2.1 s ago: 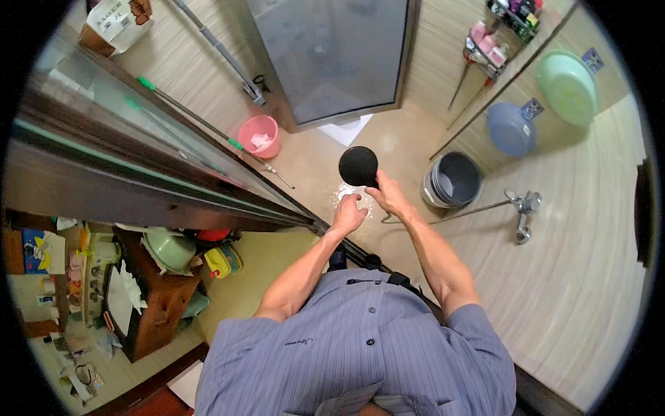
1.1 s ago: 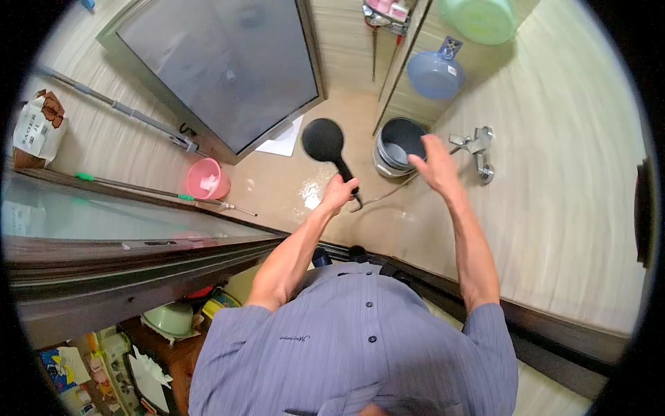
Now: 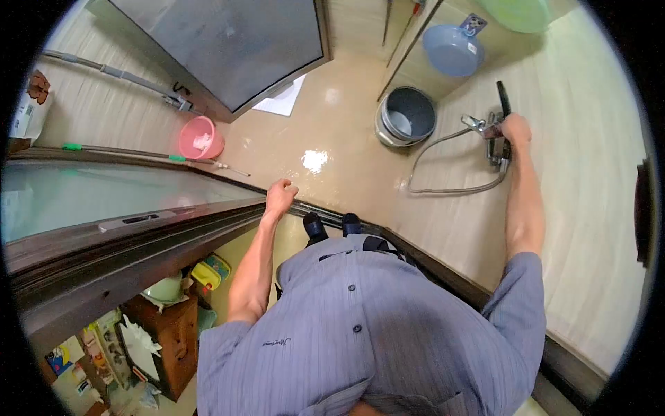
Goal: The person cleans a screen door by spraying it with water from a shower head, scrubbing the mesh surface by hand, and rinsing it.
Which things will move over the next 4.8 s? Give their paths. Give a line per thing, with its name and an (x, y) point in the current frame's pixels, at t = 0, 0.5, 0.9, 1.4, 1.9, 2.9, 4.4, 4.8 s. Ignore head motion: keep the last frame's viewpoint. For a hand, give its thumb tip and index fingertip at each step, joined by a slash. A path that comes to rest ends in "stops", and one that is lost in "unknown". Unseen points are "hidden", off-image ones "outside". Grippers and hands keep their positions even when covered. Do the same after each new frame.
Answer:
black shower head: (504, 101) (491, 100) stops
white toilet paper roll: hidden hidden hidden hidden hidden hidden (108, 50) (108, 36)
metal-framed screen door: (234, 42) (234, 42) (234, 42) (234, 42) (234, 42) outside outside outside
left hand: (295, 189)/(288, 184) (290, 183)/(282, 177) (288, 169)/(281, 164) (279, 142)/(273, 139) (234, 143)/(228, 146) (134, 59)/(131, 61) (101, 58)/(96, 61) (99, 48)/(94, 45)
right hand: (506, 124)/(510, 123) (496, 116)/(499, 123) (466, 92)/(474, 84) (388, 99)/(390, 89) (347, 23)/(345, 16) unknown

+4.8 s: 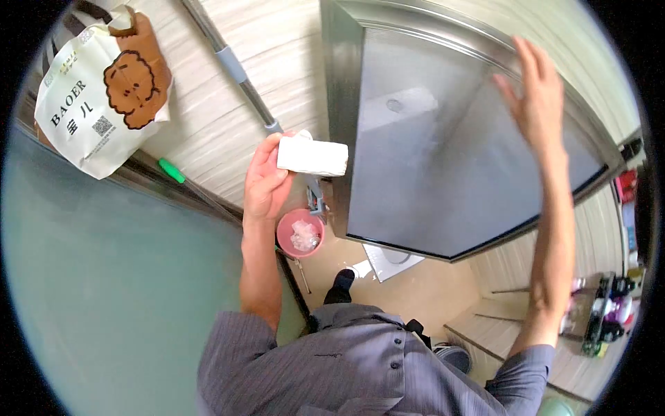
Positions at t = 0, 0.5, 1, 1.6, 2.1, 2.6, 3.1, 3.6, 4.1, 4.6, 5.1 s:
white toilet paper roll: (313, 156) (477, 295) (525, 369) (561, 323) hidden (633, 246) stops
metal-framed screen door: (447, 146) (447, 146) (447, 146) (447, 146) (447, 146) (447, 146) (452, 146) (470, 171) (474, 234) (487, 279) (468, 313)
left hand: (284, 170)/(280, 133) (464, 302)/(481, 258) (520, 373)/(529, 353) (567, 327)/(570, 313) unknown
right hand: (499, 76)/(516, 40) (470, 316)/(480, 282) (513, 384)/(537, 369) (563, 332)/(565, 325) (545, 322)/(546, 319) (525, 328)/(526, 325) (515, 328)/(515, 323) (499, 355)/(499, 350) (559, 391)/(573, 388) outside outside

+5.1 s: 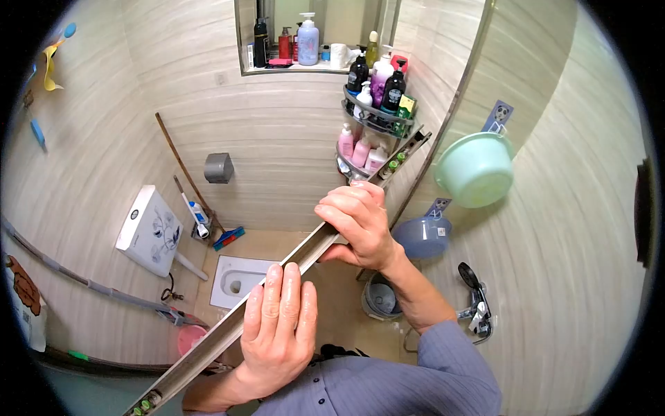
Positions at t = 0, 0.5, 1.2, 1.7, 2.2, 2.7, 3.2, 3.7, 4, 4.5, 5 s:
metal-framed screen door: (301, 255) (287, 275) (277, 254) (241, 294) (252, 268) (234, 287) (279, 331) (297, 352) (300, 354) (237, 276) (221, 239)
left hand: (303, 308)/(303, 288) (298, 348)/(268, 327) (245, 326)/(213, 302) (274, 284)/(253, 249) (223, 352)/(159, 323) (90, 406)/(87, 390) unknown
right hand: (319, 259)/(322, 209) (332, 267)/(333, 217) (344, 247)/(346, 181) (348, 203)/(349, 151) (354, 186)/(356, 144) (361, 187)/(359, 147) (428, 193)/(402, 184) (437, 207)/(427, 188) (448, 201)/(434, 183) (428, 136)/(425, 126) (382, 117)/(361, 123)

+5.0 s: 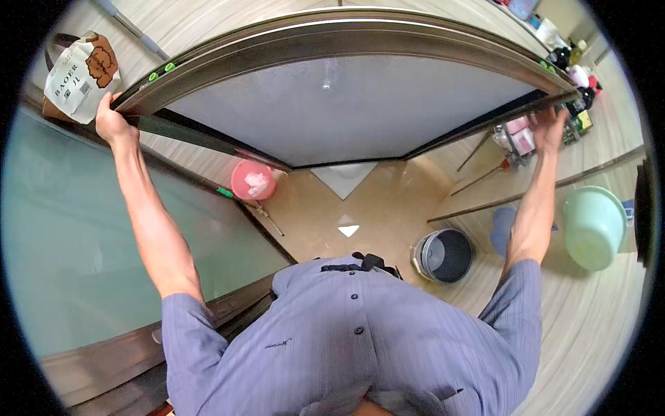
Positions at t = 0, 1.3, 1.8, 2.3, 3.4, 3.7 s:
metal-framed screen door: (348, 99) (403, 97) (428, 100) (448, 103) (465, 238) (402, 227)
left hand: (105, 96)/(119, 92) outside unknown
right hand: (565, 110)/(545, 98) (574, 307)/(573, 294) unknown

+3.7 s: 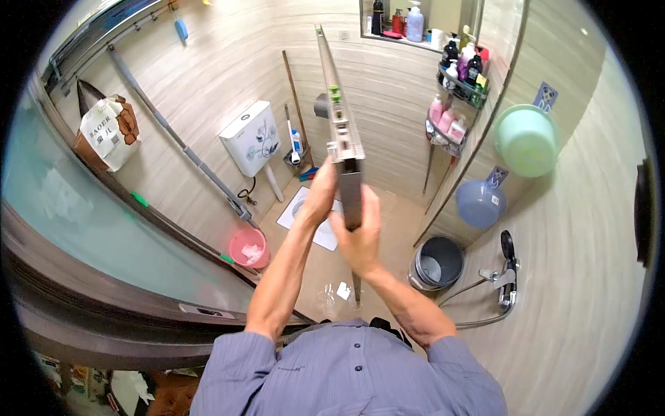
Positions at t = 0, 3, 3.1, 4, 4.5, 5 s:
metal-framed screen door: (346, 156) (278, 106) (277, 101) (270, 94) (265, 97) (267, 101)
left hand: (325, 163)/(341, 161) (179, 191)/(170, 203) (179, 178)/(168, 191) (186, 118)/(195, 123) (187, 109)/(192, 118) (190, 105)/(193, 117)
right hand: (335, 214)/(359, 184) (290, 51)/(297, 42) (294, 49)/(302, 39) (300, 36)/(312, 32) (287, 37)/(295, 32) (289, 38)/(295, 30)

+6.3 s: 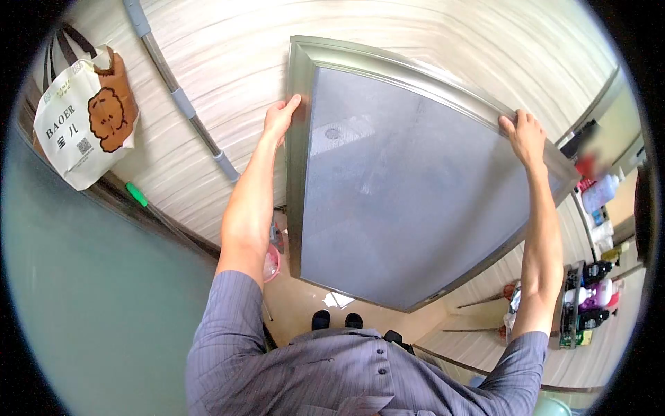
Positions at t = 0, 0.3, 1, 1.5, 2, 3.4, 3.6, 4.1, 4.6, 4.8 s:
metal-framed screen door: (400, 182) (405, 187) (421, 202) (416, 207) (387, 193) (349, 170) (342, 178) (343, 187) stops
left hand: (298, 96)/(296, 105) (310, 96)/(308, 104) (338, 113)/(327, 108) (314, 102)/(318, 115) (219, 157)/(230, 151) (219, 149)/(220, 143) (220, 152)/(220, 147) (235, 230)/(238, 235) (320, 365)/(321, 367) (320, 376)/(321, 371)
right hand: (503, 118)/(519, 118) (509, 126)/(524, 125) (520, 147)/(535, 144) (524, 156)/(542, 160) (515, 151)/(541, 147) (465, 153)/(482, 133) (442, 262)/(451, 248) (411, 375)/(412, 370) (381, 411)/(383, 406) outside/(376, 412)

